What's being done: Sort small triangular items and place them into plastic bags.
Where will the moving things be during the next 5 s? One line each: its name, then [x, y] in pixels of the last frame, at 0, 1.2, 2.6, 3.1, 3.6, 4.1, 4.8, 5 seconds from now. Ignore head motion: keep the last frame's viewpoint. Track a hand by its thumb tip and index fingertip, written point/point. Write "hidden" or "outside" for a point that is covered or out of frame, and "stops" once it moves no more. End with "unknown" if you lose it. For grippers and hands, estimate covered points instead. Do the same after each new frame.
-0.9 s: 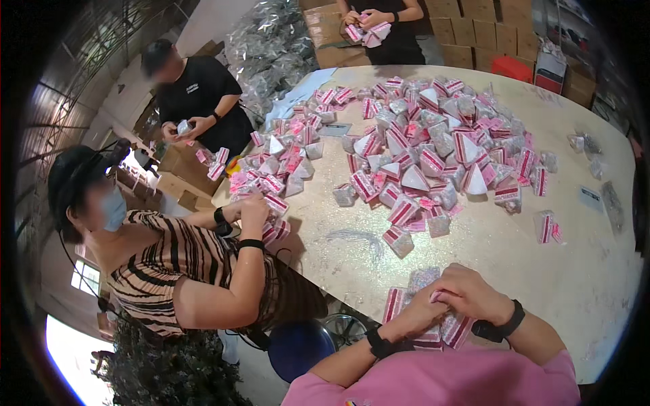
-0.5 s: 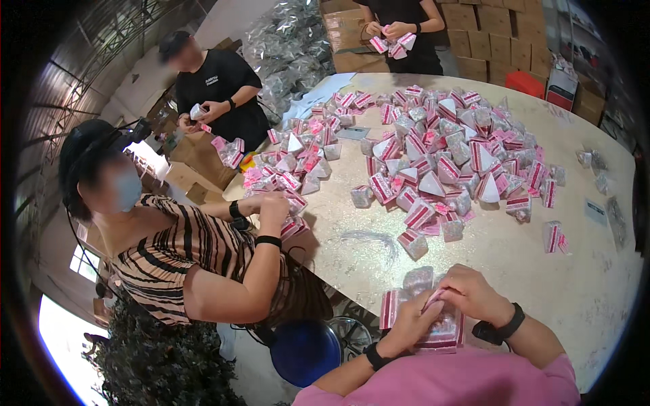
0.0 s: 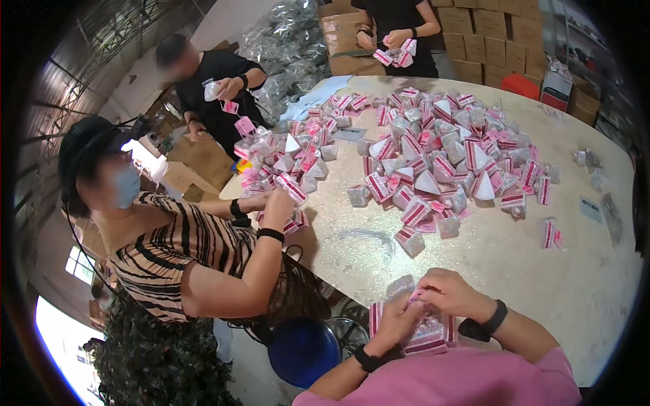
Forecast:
bunch of pink and silver triangular ornaments: [414, 318] [366, 319] [334, 337] [333, 336] [334, 330] [341, 322] [345, 319] [346, 318]
thin silver twist tie: hidden hidden hidden hidden [372, 234] [367, 162] [371, 147] [377, 149]
left hand: [421, 302]/[424, 298] [353, 305]/[357, 302] [325, 334]/[331, 330] [326, 334]/[330, 331] [327, 327]/[332, 324] [337, 318]/[343, 314] [343, 314]/[348, 311] [343, 313]/[349, 310]
right hand: [422, 296]/[422, 290] [429, 273]/[428, 274] [388, 247]/[388, 250] [382, 249]/[381, 248] [383, 239]/[382, 238] [371, 161]/[372, 161] [378, 143]/[377, 145] [381, 146]/[382, 147]

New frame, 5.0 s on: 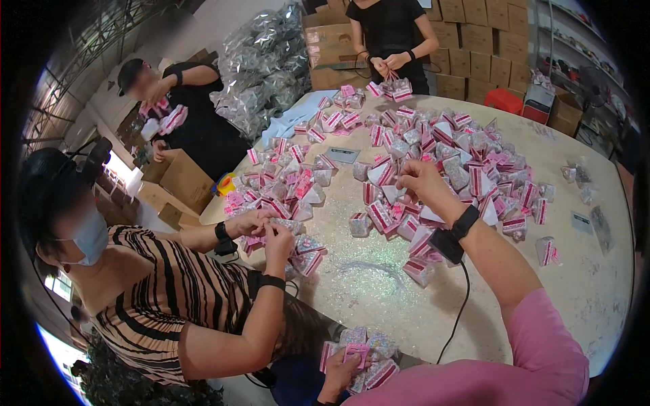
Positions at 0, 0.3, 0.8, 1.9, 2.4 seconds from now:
bunch of pink and silver triangular ornaments: [362, 358] [364, 357] [394, 336] [413, 343] [400, 348]
thin silver twist tie: [395, 184] [406, 184] [432, 254] [456, 232] [434, 243]
left hand: [358, 355]/[363, 350] [360, 353]/[364, 348] [376, 318]/[381, 312] [399, 327]/[403, 322] [383, 334]/[388, 330]
right hand: [400, 180]/[400, 182] [407, 181]/[408, 184] [436, 254]/[436, 255] [457, 236]/[458, 236] [435, 246]/[436, 248]

